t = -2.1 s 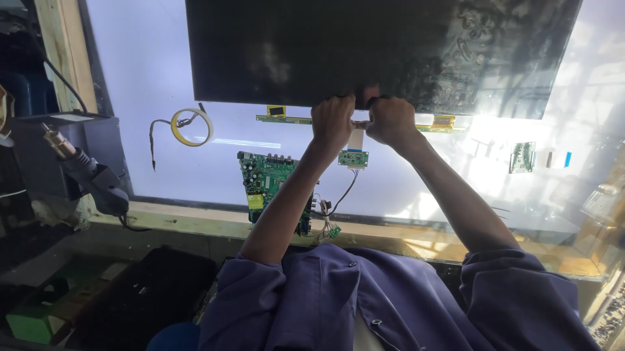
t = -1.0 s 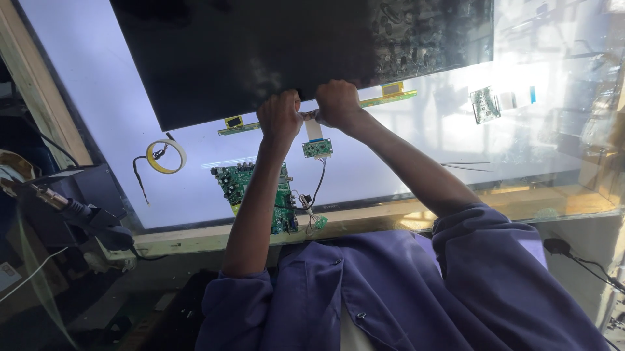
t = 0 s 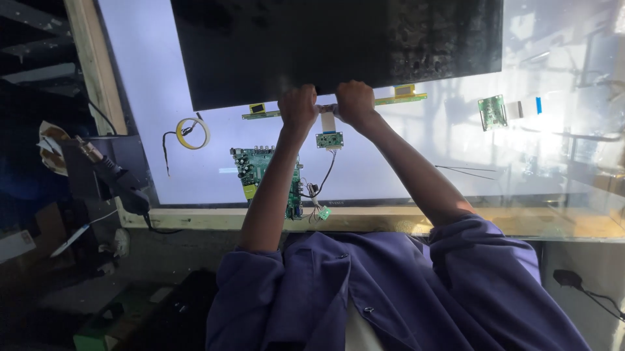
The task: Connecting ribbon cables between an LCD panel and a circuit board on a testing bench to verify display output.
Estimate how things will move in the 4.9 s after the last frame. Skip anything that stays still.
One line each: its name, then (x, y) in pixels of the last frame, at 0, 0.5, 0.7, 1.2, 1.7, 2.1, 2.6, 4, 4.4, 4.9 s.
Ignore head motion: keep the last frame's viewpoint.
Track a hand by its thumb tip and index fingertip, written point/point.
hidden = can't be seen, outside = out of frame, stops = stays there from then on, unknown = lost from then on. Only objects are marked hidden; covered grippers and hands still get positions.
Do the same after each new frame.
left hand: (319, 106)/(312, 103) (317, 156)/(309, 157) (296, 184)/(289, 188) (271, 210)/(271, 213) (262, 210)/(262, 217) (238, 208)/(242, 214) (236, 204)/(239, 213) (241, 251)/(257, 250) (245, 250)/(258, 249) (254, 239)/(253, 239)
right hand: (341, 104)/(345, 102) (331, 108)/(341, 106) (328, 109)/(339, 108) (327, 105)/(340, 105) (325, 110)/(338, 103) (326, 111)/(339, 101) (326, 109)/(336, 98) (314, 228)/(312, 209) (318, 224)/(314, 209) (291, 192)/(287, 189)

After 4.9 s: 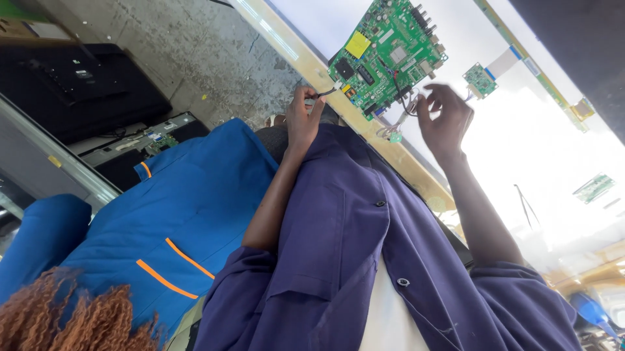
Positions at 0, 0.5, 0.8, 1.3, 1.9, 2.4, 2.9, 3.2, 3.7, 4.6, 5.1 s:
left hand: (321, 98)/(316, 96) (328, 93)/(328, 98) (336, 85)/(337, 92) (338, 86)/(337, 90) (331, 90)/(331, 94) (334, 92)/(333, 96) (335, 90)/(334, 96) (336, 86)/(336, 91) (338, 86)/(337, 90) (340, 95)/(333, 95) (379, 89)/(380, 82)
right hand: (423, 96)/(426, 89) (430, 25)/(431, 18) (432, 25)/(432, 17) (436, 31)/(432, 18) (437, 33)/(431, 20) (438, 34)/(430, 22) (438, 34)/(430, 21) (436, 32)/(433, 22) (436, 33)/(432, 19) (443, 54)/(453, 22) (453, 129)/(452, 117)

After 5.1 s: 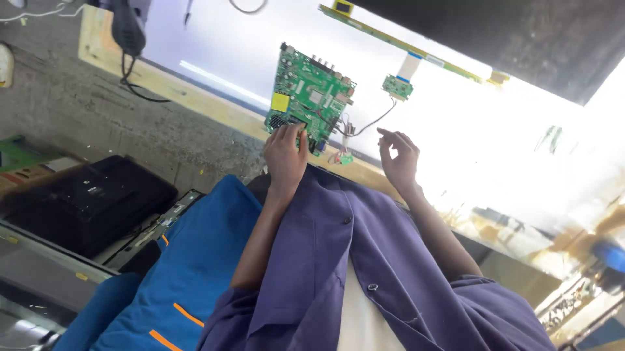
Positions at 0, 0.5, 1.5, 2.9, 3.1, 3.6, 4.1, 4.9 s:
white ribbon cable with blue ends: (408, 66) (408, 66) (411, 65) (415, 62) stops
left hand: (303, 131)/(303, 126) (385, 98)/(385, 96) (398, 69)/(396, 70) (409, 56)/(402, 69) stops
right hand: (383, 140)/(377, 130) (430, 72)/(426, 74) (430, 57)/(431, 70) (414, 70)/(415, 85) (415, 63)/(429, 84) (415, 62)/(423, 82) (415, 64)/(422, 82) (415, 64)/(429, 83)

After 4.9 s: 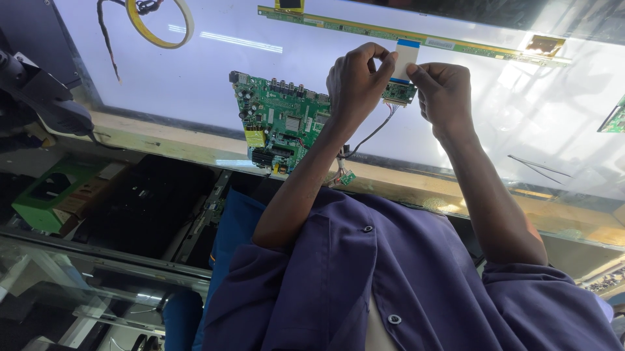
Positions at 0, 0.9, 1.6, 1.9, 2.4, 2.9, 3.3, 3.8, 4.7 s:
left hand: (395, 54)/(389, 66) (396, 50)/(389, 64) (392, 45)/(402, 32) (394, 39)/(403, 34) (397, 42)/(404, 29) (410, 37)/(406, 35) (423, 37)/(406, 30) (418, 40)/(403, 32) (240, 205)/(242, 199)
right hand: (408, 65)/(430, 96) (411, 61)/(413, 84) (416, 55)/(412, 74) (416, 55)/(415, 77) (416, 54)/(413, 73) (416, 54)/(413, 77) (415, 54)/(412, 76) (417, 60)/(423, 82) (350, 144)/(341, 141)

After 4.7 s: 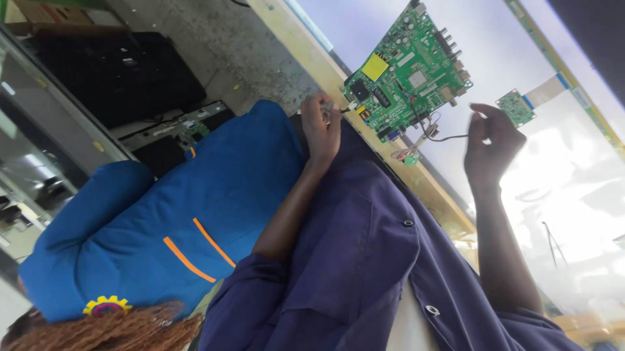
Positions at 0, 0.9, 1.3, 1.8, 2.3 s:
left hand: (334, 105)/(331, 103) (345, 110)/(346, 112) stops
right hand: (480, 115)/(472, 108) (449, 45)/(445, 40) stops

